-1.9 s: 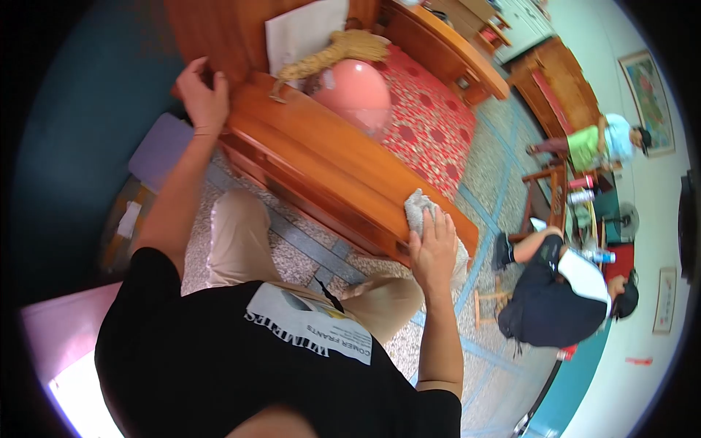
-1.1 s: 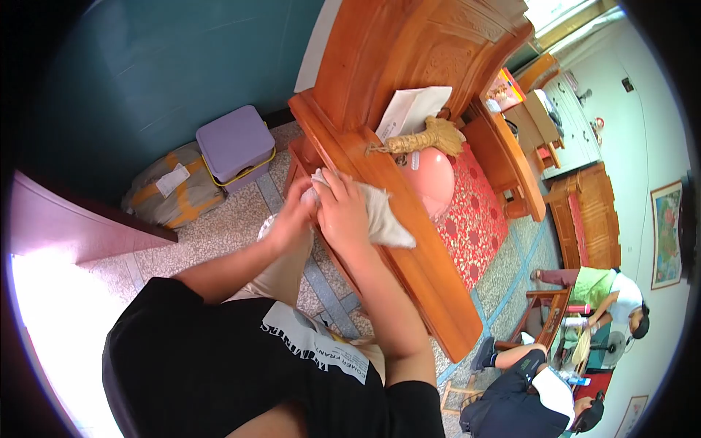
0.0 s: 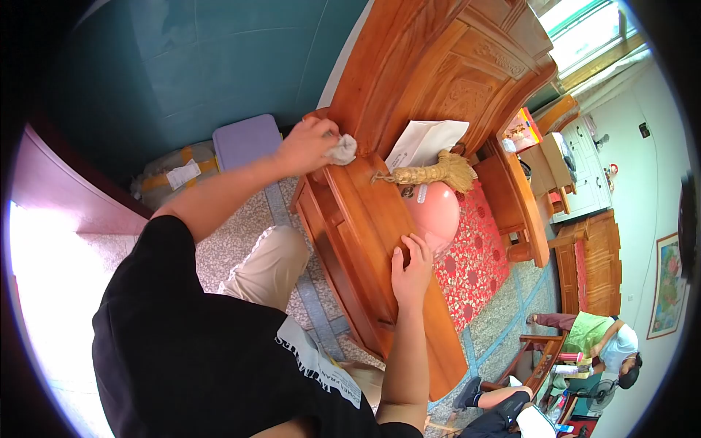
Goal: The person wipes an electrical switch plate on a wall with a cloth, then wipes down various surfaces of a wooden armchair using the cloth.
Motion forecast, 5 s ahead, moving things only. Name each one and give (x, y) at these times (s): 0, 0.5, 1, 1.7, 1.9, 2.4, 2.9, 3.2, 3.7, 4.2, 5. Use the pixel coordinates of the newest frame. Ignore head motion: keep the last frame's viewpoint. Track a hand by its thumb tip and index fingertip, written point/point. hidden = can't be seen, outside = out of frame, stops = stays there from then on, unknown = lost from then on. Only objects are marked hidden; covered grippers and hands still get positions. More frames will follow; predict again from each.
light gray cleaning cloth: (341, 150) (318, 119) (307, 184) (324, 197) (306, 192) (313, 192) (309, 196) (331, 207) (340, 242) (362, 325) (338, 342)
left hand: (331, 157)/(337, 143) (316, 131)/(312, 113) (317, 200)/(311, 186) (323, 207)/(323, 191) (328, 200)/(331, 192) (354, 190)/(360, 185) (332, 206)/(338, 199) (324, 227)/(329, 217) (339, 261)/(344, 254) (361, 317)/(368, 315) (349, 328)/(358, 333)
right hand: (398, 246)/(406, 235) (404, 240)/(408, 232) (403, 242)/(407, 233) (406, 242)/(408, 234) (405, 243)/(407, 234) (406, 244)/(408, 235) (409, 240)/(412, 233) (407, 238)/(411, 232) (416, 320)/(420, 307) (389, 390)/(391, 385) (307, 417)/(306, 416)

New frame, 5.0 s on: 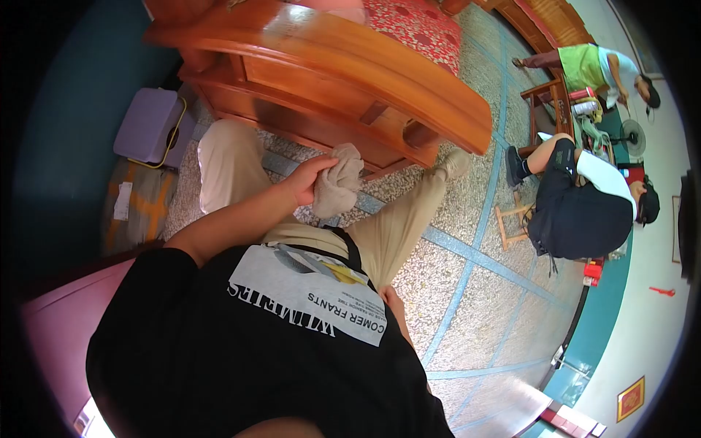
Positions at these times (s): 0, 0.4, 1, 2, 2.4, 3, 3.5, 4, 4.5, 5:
light gray cleaning cloth: (338, 181) (372, 172) (369, 147) (385, 143) (458, 181) (428, 170) (423, 173) (415, 148) (379, 140) (367, 203)
left hand: (335, 156)/(350, 155) (367, 164)/(379, 152) (354, 34)/(355, 16) (363, 46)/(368, 24) (357, 41)/(363, 22) (355, 42)/(362, 22) (359, 42)/(364, 22) (363, 44)/(366, 23) unknown
right hand: (383, 287)/(382, 287) (373, 189)/(387, 170) (375, 134)/(378, 129) (392, 154)/(392, 133) (447, 187)/(452, 180) (433, 131)/(436, 122) (429, 170)/(437, 163) (433, 142)/(450, 140) (365, 152)/(373, 141) (385, 191)/(386, 190)

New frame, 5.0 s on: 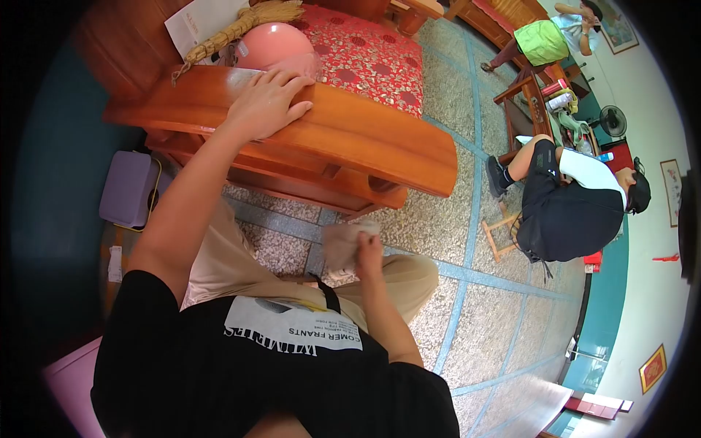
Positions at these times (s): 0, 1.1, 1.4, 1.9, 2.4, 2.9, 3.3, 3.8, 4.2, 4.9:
light gray cleaning cloth: (344, 243) (307, 103) (257, 94) (306, 121) (422, 136) (441, 152) (444, 156) (445, 151) (440, 180) (376, 242)
left hand: (306, 100)/(306, 76) (241, 85)/(250, 61) (227, 84)/(233, 61) (288, 79)/(294, 60) (322, 109)/(321, 87) (322, 111)/(321, 91) (320, 110)/(323, 91) (320, 107)/(323, 88) stops
right hand: (359, 229)/(361, 227) (241, 103)/(252, 71) (194, 111)/(196, 79) (263, 150)/(259, 110) (410, 155)/(423, 134) (449, 147)/(444, 140) (456, 145)/(437, 141) (462, 142)/(442, 131) (454, 175)/(437, 162) (393, 225)/(386, 219)

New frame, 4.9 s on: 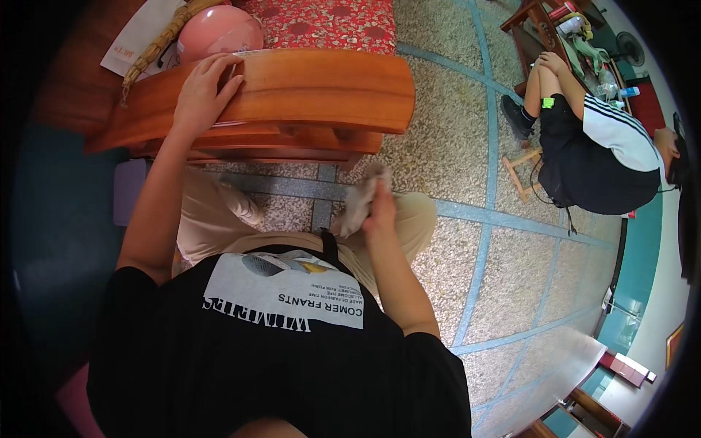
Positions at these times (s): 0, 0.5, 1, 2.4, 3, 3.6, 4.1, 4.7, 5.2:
light gray cleaning cloth: (363, 197) (335, 164) (306, 160) (247, 184) (341, 176) (373, 167) (374, 153) (382, 135) (414, 124)
right hand: (379, 176)/(372, 170) (353, 148)/(342, 142) (313, 151)/(306, 145) (267, 156)/(257, 156) (353, 166)/(351, 159) (389, 157)/(387, 148) (373, 122)/(368, 121) (395, 117)/(388, 117) (378, 114)/(381, 104)

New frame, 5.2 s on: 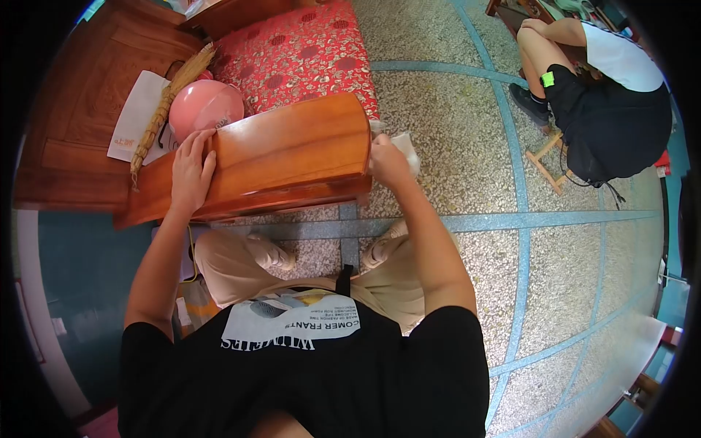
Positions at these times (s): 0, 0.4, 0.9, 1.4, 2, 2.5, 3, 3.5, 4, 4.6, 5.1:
light gray cleaning cloth: (403, 150) (400, 161) (397, 173) (335, 240) (290, 232) (208, 173) (144, 209) (160, 261) (161, 234) (173, 217) (200, 222)
left hand: (210, 150)/(210, 127) (212, 148)/(210, 127) (214, 147)/(211, 126) (217, 148)/(212, 128) (190, 209)/(186, 199) (180, 243)/(177, 237) (165, 260)/(159, 250) (148, 264)/(146, 254) (152, 229)/(152, 227) (159, 201)/(157, 197) (185, 226)/(190, 226)
right hand: (362, 150)/(365, 138) (351, 144)/(358, 133) (378, 145)/(375, 135) (330, 217)/(331, 204) (291, 209)/(300, 203) (193, 174)/(189, 144) (148, 218)/(136, 206) (132, 230)/(130, 217) (158, 195)/(151, 187) stops

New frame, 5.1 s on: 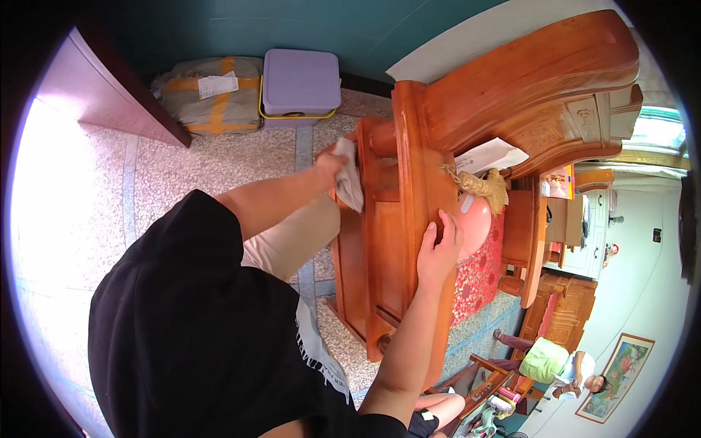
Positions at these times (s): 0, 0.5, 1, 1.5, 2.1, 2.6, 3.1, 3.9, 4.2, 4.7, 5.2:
light gray cleaning cloth: (348, 175) (327, 171) (335, 169) (271, 169) (323, 169) (326, 159) (324, 182) (326, 183) (325, 199) (329, 176) (329, 183)
left hand: (348, 153)/(343, 151) (328, 164)/(325, 162) (337, 149)/(334, 151) (282, 148)/(280, 142) (327, 171)/(323, 163) (322, 174)/(327, 156) (319, 192)/(327, 186) (331, 175)/(329, 169) (334, 182)/(325, 178) (330, 159)/(325, 161) (328, 179)/(328, 175)

